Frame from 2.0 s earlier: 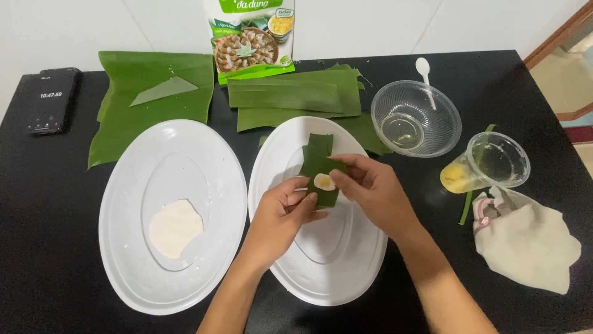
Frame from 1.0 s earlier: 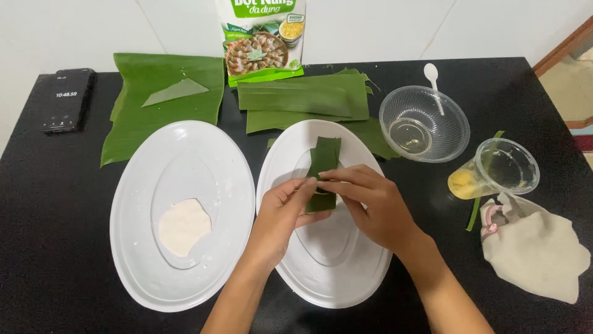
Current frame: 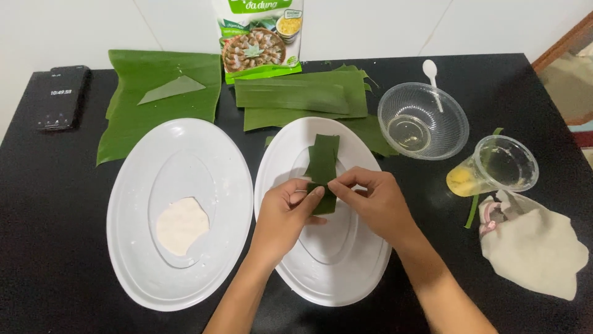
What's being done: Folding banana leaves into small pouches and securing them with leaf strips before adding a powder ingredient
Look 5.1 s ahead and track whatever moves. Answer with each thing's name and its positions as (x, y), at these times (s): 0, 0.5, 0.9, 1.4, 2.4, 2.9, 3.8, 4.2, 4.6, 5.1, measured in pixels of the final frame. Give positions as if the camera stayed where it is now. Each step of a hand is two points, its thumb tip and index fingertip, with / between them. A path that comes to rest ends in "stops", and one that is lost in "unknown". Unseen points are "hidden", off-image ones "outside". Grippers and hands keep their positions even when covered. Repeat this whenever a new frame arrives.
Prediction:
banana leaf wrapper pouch: (322, 195) (326, 196) (329, 203) (324, 201) (325, 183) (316, 186) (323, 188) (324, 192) (329, 189) (327, 186)
left hand: (324, 189)/(328, 187) (320, 195)/(323, 197) (326, 199)/(328, 200) (320, 200)/(317, 196) (320, 186)/(323, 180) (305, 182)/(321, 176) (316, 186)/(322, 179) (318, 189)/(323, 183) (328, 197)/(312, 179) (321, 188)/(313, 186)
right hand: (331, 185)/(328, 188) (333, 183)/(328, 184) (323, 187)/(318, 186) (331, 189)/(327, 190) (328, 186)/(326, 166) (334, 189)/(315, 185) (332, 184)/(330, 183) (328, 187)/(327, 187) (333, 184)/(330, 183) (466, 238)/(468, 213)

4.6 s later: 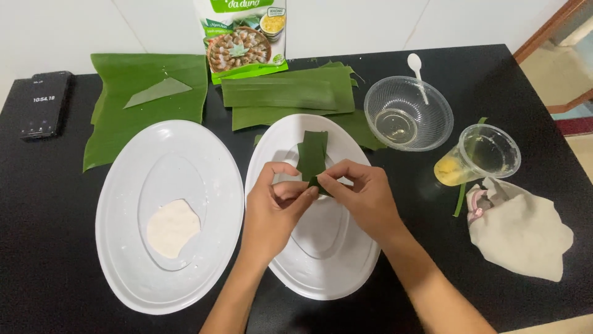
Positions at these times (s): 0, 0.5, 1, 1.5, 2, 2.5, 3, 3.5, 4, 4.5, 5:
banana leaf wrapper pouch: (317, 185) (314, 181) (312, 181) (310, 188) (293, 177) (301, 185) (301, 186) (291, 207) (137, 231) (225, 155) (321, 183)
banana leaf strip: (462, 192) (463, 189) (430, 216) (404, 245) (325, 237) (339, 243) (339, 244) (330, 228) (311, 216) (327, 225) (391, 148)
thin banana leaf strip: hidden hidden hidden hidden hidden hidden hidden (313, 214) (296, 210) (288, 208) (302, 209)
left hand: (316, 192)/(300, 175) (309, 183)/(300, 182) (305, 186)/(304, 182) (301, 190)/(315, 184) (292, 177)/(293, 169) (308, 190)/(308, 185) (307, 194)/(308, 189) (304, 228)/(301, 224) (185, 224)/(180, 214) (237, 152)/(230, 156) (318, 189)/(316, 175)
right hand: (321, 179)/(318, 179) (454, 228)/(455, 202) (434, 246)/(426, 223) (404, 249)/(400, 250) (311, 196)/(309, 191) (314, 187)/(309, 181) (312, 193)/(313, 186) (338, 169)/(335, 170) (349, 161)/(347, 157) (341, 167)/(338, 157) (401, 143)/(402, 131)

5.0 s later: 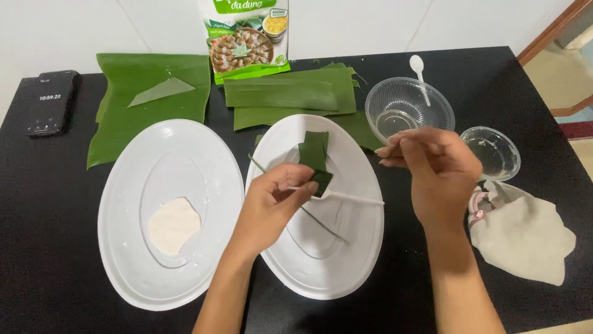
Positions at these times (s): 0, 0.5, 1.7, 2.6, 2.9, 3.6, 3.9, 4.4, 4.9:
banana leaf wrapper pouch: (320, 182) (333, 201) (309, 182) (299, 174) (314, 188) (317, 205) (316, 204) (321, 206) (321, 219)
banana leaf strip: (388, 147) (352, 167) (311, 207) (305, 191) (314, 181) (312, 217) (312, 212) (340, 186) (309, 222)
left hand: (317, 188)/(315, 173) (328, 203)/(330, 193) (312, 184)/(315, 185) (295, 171)/(301, 169) (313, 185)/(315, 184) (316, 202)/(318, 198) (317, 202)/(319, 197) (320, 212)/(319, 209) (304, 228)/(305, 226)
right hand: (399, 142)/(401, 131) (353, 166)/(355, 154) (327, 201)/(322, 192) (316, 202)/(312, 195) (325, 190)/(320, 181) (332, 190)/(320, 178) (323, 200)/(319, 187) (327, 205)/(326, 203) (327, 219)/(330, 221)

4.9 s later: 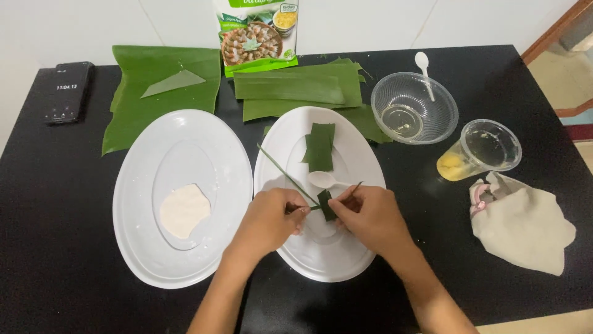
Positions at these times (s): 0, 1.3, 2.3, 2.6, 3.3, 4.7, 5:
banana leaf wrapper pouch: (327, 205) (328, 215) (328, 216) (327, 213) (328, 204) (323, 165) (323, 163)
banana leaf strip: (315, 208) (334, 191) (326, 199) (325, 201) (328, 205) (306, 162) (307, 165)
left hand: (310, 212)/(311, 211) (331, 205)/(333, 201) (329, 205)/(331, 205) (324, 210)/(327, 205) (313, 213)/(313, 210) (320, 166)/(301, 153) (325, 171)/(305, 156)
right hand: (332, 204)/(336, 208) (337, 203)/(330, 194) (332, 211)/(333, 202) (331, 209)/(326, 199) (346, 194)/(342, 194) (329, 173)/(330, 171) (328, 175)/(327, 175)

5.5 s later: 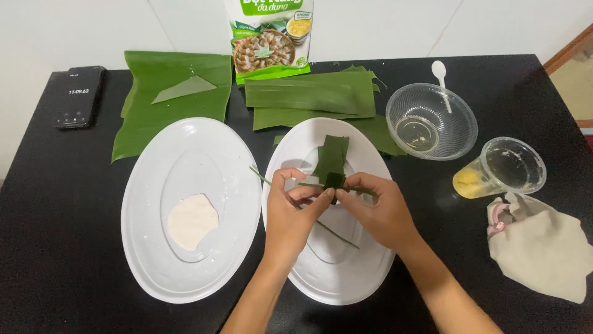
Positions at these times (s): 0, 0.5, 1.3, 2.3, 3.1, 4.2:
banana leaf wrapper pouch: (335, 185) (274, 171) (196, 154) stops
banana leaf strip: (320, 186) (184, 138) (189, 143) (195, 153) stops
white plastic spoon: hidden (349, 197) (352, 198) (428, 129) (358, 194) (351, 192)
small rectangular banana leaf piece: (322, 159) (322, 159) (322, 159) (319, 150) (327, 189) (330, 191)
left hand: (335, 192)/(307, 178) (169, 148)/(170, 148) (183, 183)/(198, 163) (307, 154)/(306, 145) (314, 197)/(314, 188) (304, 207)/(312, 190)
right hand: (337, 193)/(336, 193) (348, 188)/(347, 173) (357, 203)/(357, 196) (454, 140)/(441, 135) (370, 198)/(362, 192) (361, 190)/(352, 194)

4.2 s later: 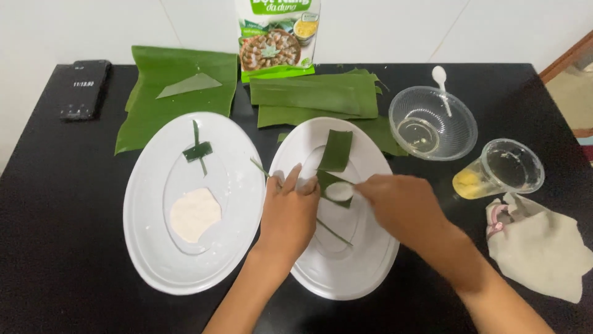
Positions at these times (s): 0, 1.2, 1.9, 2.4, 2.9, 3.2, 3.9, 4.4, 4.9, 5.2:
white plastic spoon: (355, 190) hidden (191, 231) (196, 225) (291, 172) (348, 158) (352, 156) stops
small piece of white dough: hidden hidden (181, 242) (178, 245) (189, 233) (287, 190) (336, 168) (336, 172) (338, 187) (335, 187)
left hand: (307, 204)/(316, 188) (192, 252)/(168, 239) (189, 252)/(164, 239) (187, 251)/(171, 246) (196, 236)/(187, 230) (284, 194)/(289, 183) (336, 172)/(335, 163) (334, 173)/(326, 158) (344, 187)/(331, 165) (345, 189)/(335, 173)
right hand: (365, 188)/(355, 192) (211, 232)/(193, 227) (242, 243)/(206, 228) (226, 237)/(212, 233) (300, 173)/(296, 164) (352, 160)/(349, 157) (339, 178)/(340, 167) (338, 184)/(334, 163) (339, 192)/(336, 181) (338, 190)/(334, 184)

